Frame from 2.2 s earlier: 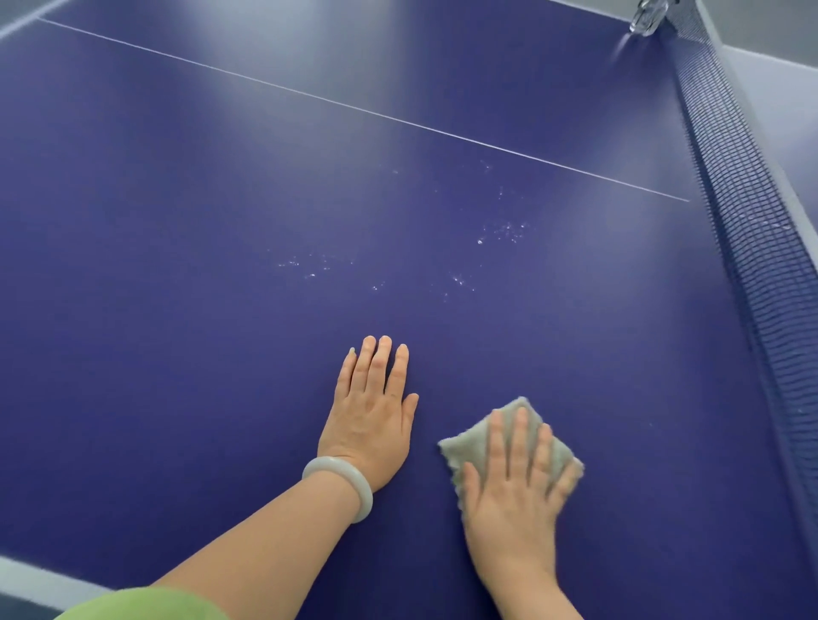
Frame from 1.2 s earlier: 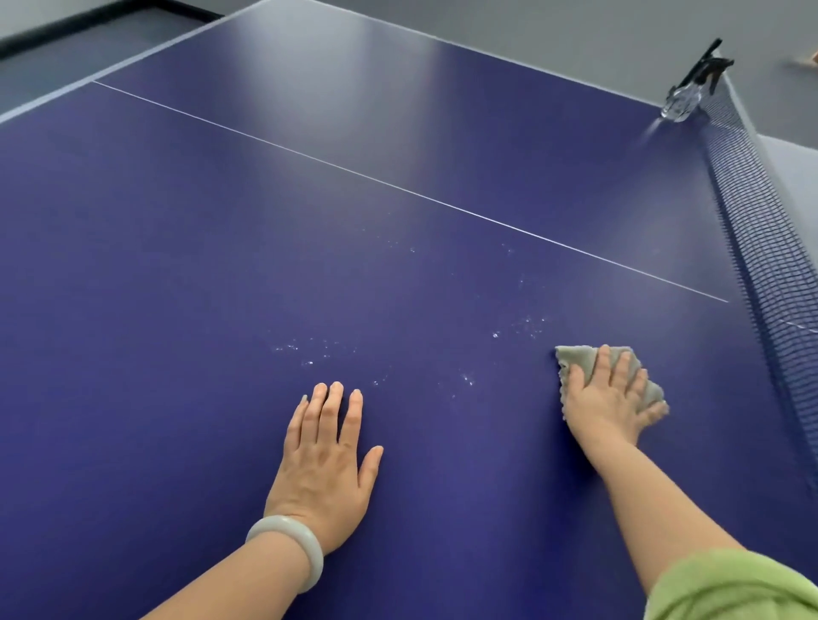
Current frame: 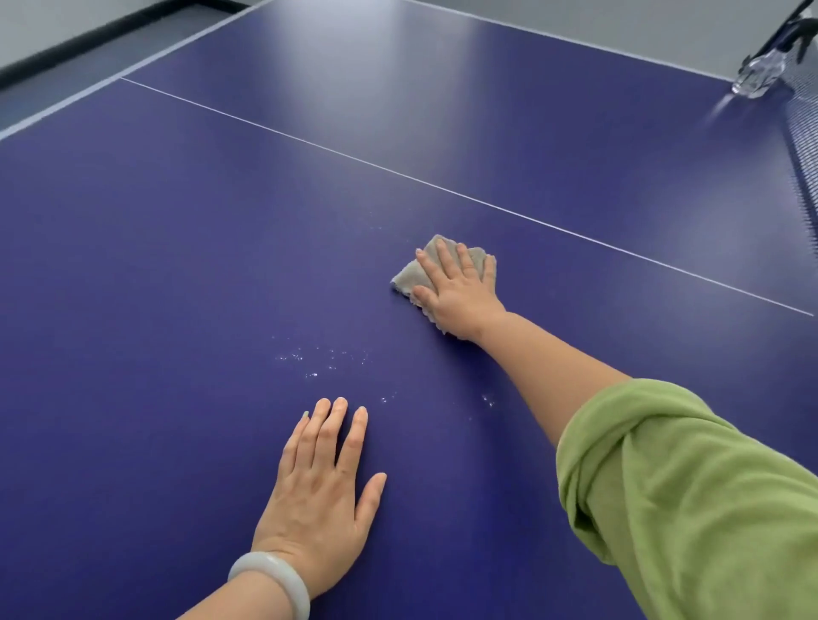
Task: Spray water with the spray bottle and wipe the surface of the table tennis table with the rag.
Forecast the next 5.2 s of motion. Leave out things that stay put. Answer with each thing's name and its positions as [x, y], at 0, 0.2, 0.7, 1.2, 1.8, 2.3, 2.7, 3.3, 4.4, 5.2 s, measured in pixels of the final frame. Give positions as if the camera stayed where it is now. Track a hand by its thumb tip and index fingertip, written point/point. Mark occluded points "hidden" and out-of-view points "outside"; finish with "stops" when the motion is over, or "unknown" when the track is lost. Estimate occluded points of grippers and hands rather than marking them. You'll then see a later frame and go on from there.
gray cleaning rag: [445, 279] [602, 303] [535, 368] [497, 431] [545, 478] [446, 470] [418, 480] [378, 349] [364, 500] [317, 446]
left hand: [377, 465]/[352, 421] [377, 463]/[352, 422] [376, 475]/[351, 425] [374, 475]/[351, 421] [376, 473]/[353, 417] [335, 457]/[337, 408] [218, 413]/[201, 370] [218, 412]/[202, 376] [210, 417]/[199, 368] [212, 422]/[197, 368]
right hand: [420, 283]/[424, 251] [564, 288]/[595, 271] [500, 360]/[526, 326] [461, 430]/[489, 381] [509, 458]/[556, 428] [406, 474]/[440, 431] [374, 487]/[415, 442] [340, 344]/[380, 309] [329, 519]/[361, 462] [272, 461]/[308, 408]

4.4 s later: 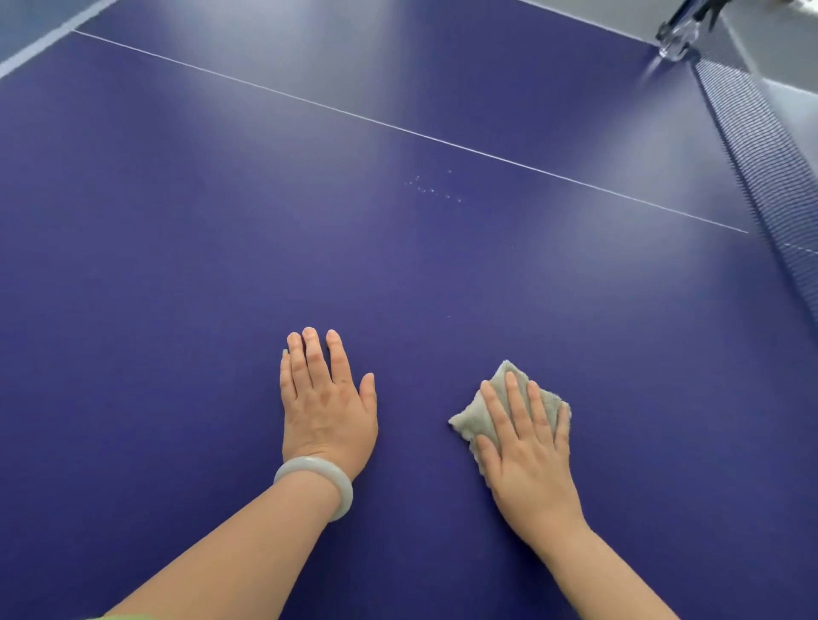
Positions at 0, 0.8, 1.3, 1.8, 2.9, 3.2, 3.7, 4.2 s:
gray cleaning rag: [510, 414] [457, 382] [504, 420] [446, 322] [489, 196] [406, 163] [479, 197] [488, 259]
left hand: [364, 375]/[324, 337] [366, 379]/[324, 337] [365, 377]/[324, 338] [363, 374]/[322, 348] [359, 279]/[320, 265] [357, 280]/[317, 263] [356, 276]/[318, 264] [358, 280]/[321, 269]
right hand: [488, 435]/[493, 388] [426, 402]/[435, 355] [461, 420]/[486, 390] [420, 339]/[421, 298] [469, 196]/[479, 171] [378, 156]/[390, 137] [446, 190]/[471, 173] [454, 258]/[480, 239]

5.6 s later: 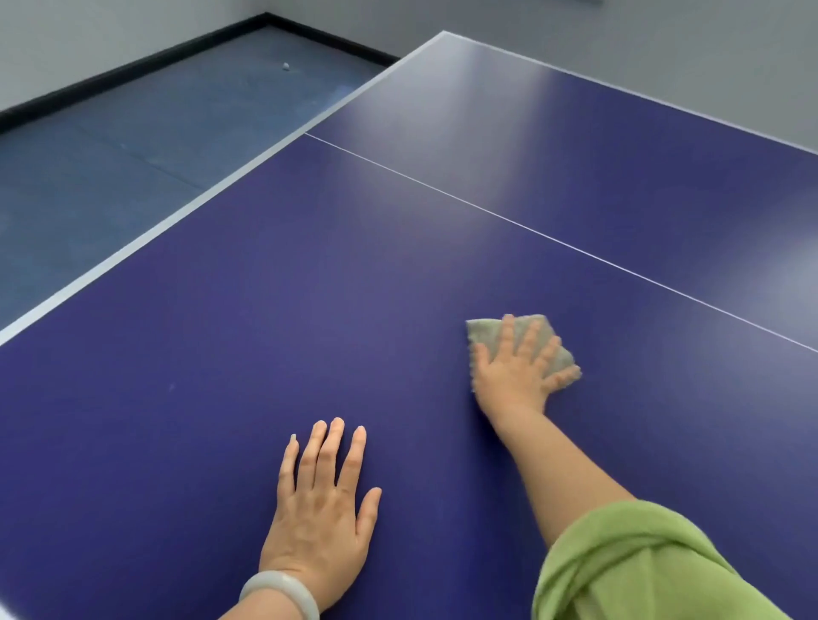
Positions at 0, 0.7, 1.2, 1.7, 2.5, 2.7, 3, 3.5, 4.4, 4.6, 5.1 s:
gray cleaning rag: [518, 353] [497, 471] [478, 539] [397, 550] [448, 510] [290, 523] [392, 443] [298, 353] [330, 551] outside outside
left hand: [371, 480]/[349, 448] [368, 491]/[348, 444] [364, 491]/[356, 444] [190, 512]/[182, 461] [188, 513]/[184, 461] [187, 515]/[186, 465] [89, 500]/[53, 463] [73, 493]/[52, 458] [76, 492]/[38, 450] [169, 523]/[143, 462] outside
right hand: [481, 342]/[510, 317] [465, 496]/[481, 444] [438, 535]/[468, 502] [354, 556]/[392, 504] [402, 511]/[445, 469] [242, 556]/[281, 496] [356, 449]/[392, 406] [265, 353]/[296, 318] [292, 588]/[321, 516] outside/[390, 563] outside

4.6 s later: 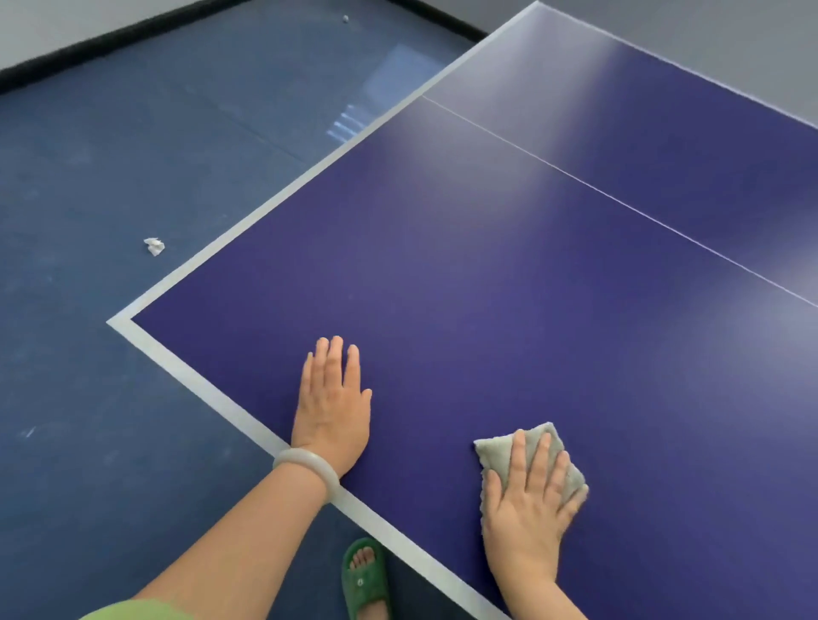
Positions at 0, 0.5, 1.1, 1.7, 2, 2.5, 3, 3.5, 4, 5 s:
gray cleaning rag: [528, 470] outside outside outside outside outside hidden hidden hidden outside
left hand: [366, 393]/[345, 348] [558, 566]/[546, 491] outside/[628, 542] outside/[696, 599] outside/[700, 603] outside unknown
right hand: [500, 467]/[525, 438] outside/[686, 605] outside outside outside outside unknown

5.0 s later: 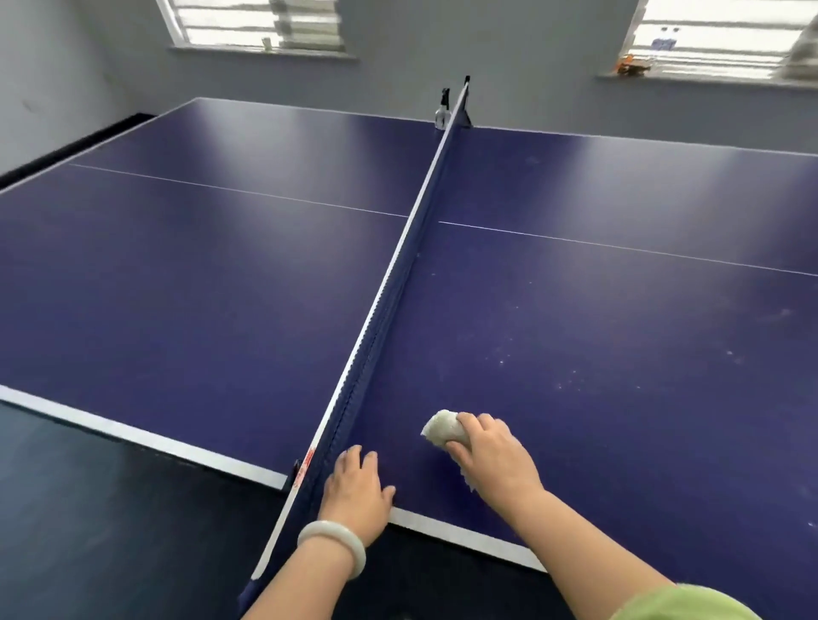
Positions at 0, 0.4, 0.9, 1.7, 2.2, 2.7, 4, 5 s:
gray cleaning rag: [451, 440] [429, 468] [464, 442] [481, 375] [495, 378] [395, 427] [411, 463] [462, 478]
left hand: [393, 475]/[373, 442] [390, 471]/[364, 434] [398, 489]/[360, 453] [439, 502]/[366, 456] [438, 511]/[364, 455] [398, 497]/[326, 502] [357, 489]/[344, 496] [408, 494]/[348, 478]
right hand: [451, 434]/[458, 414] [448, 503]/[426, 457] [453, 476]/[432, 439] [459, 391]/[455, 361] [473, 389]/[473, 360] [375, 459]/[361, 421] [413, 505]/[378, 481] [453, 527]/[426, 491]

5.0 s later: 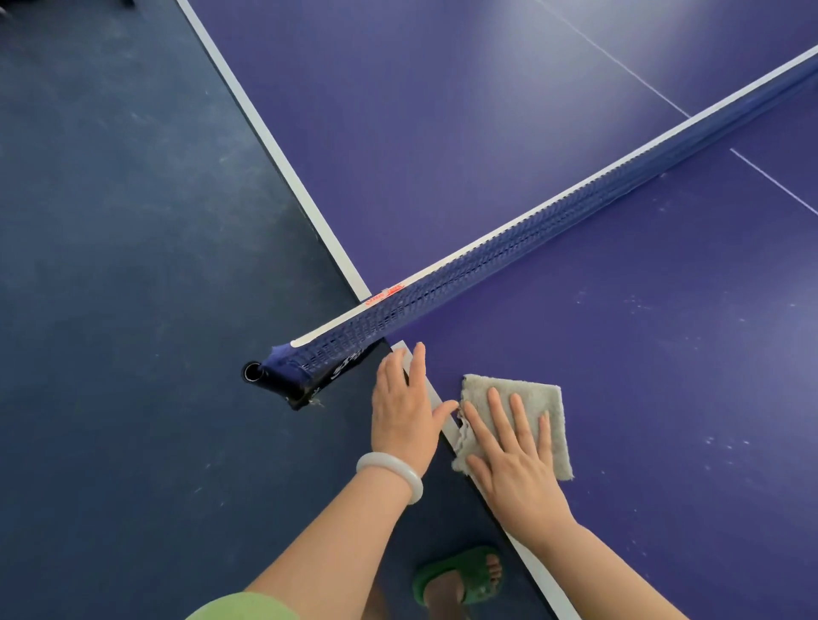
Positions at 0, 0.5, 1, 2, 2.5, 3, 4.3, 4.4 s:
gray cleaning rag: [514, 427] [554, 468] [580, 513] [644, 506] [631, 398] [543, 322] [706, 352] [662, 361]
left hand: [455, 396]/[415, 340] [464, 405]/[428, 346] [466, 407]/[428, 346] [540, 449]/[512, 354] [512, 361]/[476, 312] [504, 363]/[469, 323] stops
right hand: [472, 454]/[472, 407] [512, 498]/[510, 444] [545, 547]/[536, 490] [613, 537]/[601, 484] [601, 416]/[591, 372] [518, 345]/[501, 309] [662, 338]/[689, 315] [621, 348]/[650, 322]

